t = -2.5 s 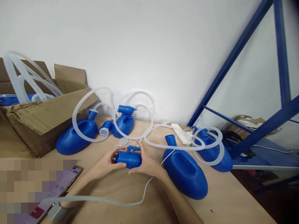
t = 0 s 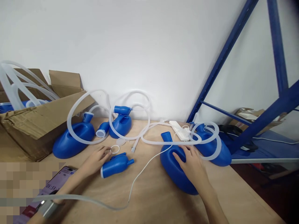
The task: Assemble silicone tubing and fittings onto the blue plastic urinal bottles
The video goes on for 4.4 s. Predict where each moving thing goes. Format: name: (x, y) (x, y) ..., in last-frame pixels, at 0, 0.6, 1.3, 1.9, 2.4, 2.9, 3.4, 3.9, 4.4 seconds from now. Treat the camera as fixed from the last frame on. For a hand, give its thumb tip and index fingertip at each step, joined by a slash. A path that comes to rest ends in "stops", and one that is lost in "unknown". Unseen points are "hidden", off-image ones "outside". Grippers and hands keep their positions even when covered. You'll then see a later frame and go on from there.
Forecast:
large blue urinal bottle: (179, 168) (177, 166) (175, 171) (174, 171) (175, 175) (176, 172) (183, 174) stops
white ring fitting: (115, 149) (118, 147) (152, 138) (152, 138) (153, 140) (154, 142) stops
left hand: (112, 151)/(113, 151) (117, 147)/(119, 143) (153, 140)/(154, 137) (153, 143)/(154, 138) (162, 130)/(162, 144) (159, 133)/(165, 138) (123, 144)/(123, 143) (121, 143)/(120, 138) unknown
right hand: (175, 151)/(178, 146) (169, 150)/(173, 135) (165, 157)/(161, 145) (164, 158)/(159, 148) (164, 158)/(160, 148) (166, 156)/(164, 149) (189, 160)/(193, 167) (164, 168)/(165, 170) (122, 175)/(123, 155)

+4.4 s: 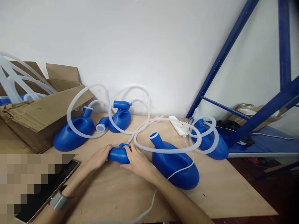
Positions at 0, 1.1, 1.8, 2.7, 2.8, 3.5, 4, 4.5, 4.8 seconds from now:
small blue urinal receiver cup: (119, 155) (133, 167) (131, 165) (133, 163) (133, 162) (111, 157) (110, 142) (105, 143) (105, 143)
translucent tethered cap: hidden (122, 170) (118, 165) (122, 160) (117, 159) (99, 156) (95, 152) (93, 148) (93, 148)
translucent silicone tube with end fittings: (169, 151) (169, 151) (169, 151) (169, 151) (169, 151) (169, 151) (168, 146) (184, 129) (173, 150)
right hand: (121, 167)/(122, 148) (139, 157)/(145, 141) (133, 158)/(129, 156) (135, 157)/(133, 155) (136, 159)/(134, 156) (144, 153)/(142, 145) (168, 147)/(169, 145) (200, 141)/(197, 139) (206, 159)/(198, 152)

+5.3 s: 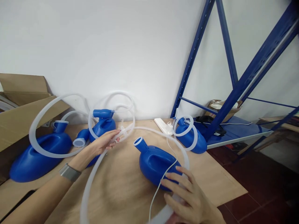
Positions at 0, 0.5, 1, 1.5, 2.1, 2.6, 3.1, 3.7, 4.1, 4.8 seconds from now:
small blue urinal receiver cup: (93, 161) (93, 161) (93, 161) (93, 161) (93, 161) (93, 161) (93, 161) (93, 161) (81, 163) (82, 164)
large blue urinal bottle: (160, 167) (160, 167) (158, 167) (157, 169) (153, 175) (154, 173) (155, 173) (156, 172) (158, 171) (158, 171)
translucent tethered cap: (67, 170) (67, 170) (67, 170) (67, 170) (67, 170) (67, 170) (67, 170) (67, 170) (64, 170) (59, 171)
translucent silicone tube with end fittings: (161, 216) (134, 207) (135, 205) (133, 206) (125, 216) (125, 220) (126, 220) outside outside outside
right hand: (168, 210)/(165, 198) (173, 153)/(168, 149) (171, 154)/(165, 153) (171, 154)/(165, 152) (147, 149)/(145, 152) (145, 154)/(145, 155) (145, 157)/(146, 154) (145, 154)/(149, 152) (187, 156)/(182, 151) (163, 162)/(157, 149)

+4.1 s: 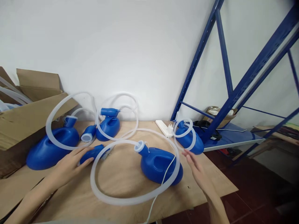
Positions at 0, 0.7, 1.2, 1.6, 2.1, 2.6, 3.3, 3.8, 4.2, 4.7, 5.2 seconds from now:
small blue urinal receiver cup: (93, 154) (92, 156) (84, 153) (92, 152) (90, 151) (79, 138) (103, 125) (108, 133) (111, 138) (114, 138) (116, 126)
translucent tethered cap: (77, 159) (72, 160) (69, 160) (73, 159) (78, 158) (48, 159) hidden hidden hidden hidden (97, 124)
translucent silicone tube with end fittings: (133, 200) (133, 200) (133, 200) (133, 200) (133, 200) (133, 200) (134, 164) (132, 150) (128, 151) (128, 157) (128, 151)
left hand: (92, 155)/(94, 147) (90, 160)/(89, 149) (82, 156)/(77, 151) (88, 156)/(93, 143) (98, 150)/(103, 147) (90, 142)/(91, 138) (109, 133)/(105, 109) (110, 139)/(115, 120) (113, 141)/(116, 127) (118, 142)/(121, 128) (109, 131)/(111, 114)
right hand: (187, 154)/(182, 150) (166, 157)/(160, 146) (175, 167)/(177, 147) (175, 168)/(180, 151) (181, 161)/(178, 152) (144, 140)/(140, 132) (126, 127)/(123, 121) (130, 121)/(131, 122) (127, 126)/(124, 125) (121, 128)/(119, 128) (139, 118)/(135, 118)

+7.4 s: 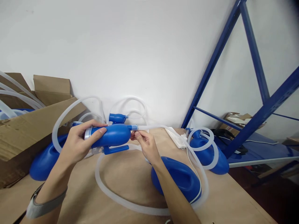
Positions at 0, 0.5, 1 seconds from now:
translucent tethered cap: (88, 134) (94, 135) (92, 135)

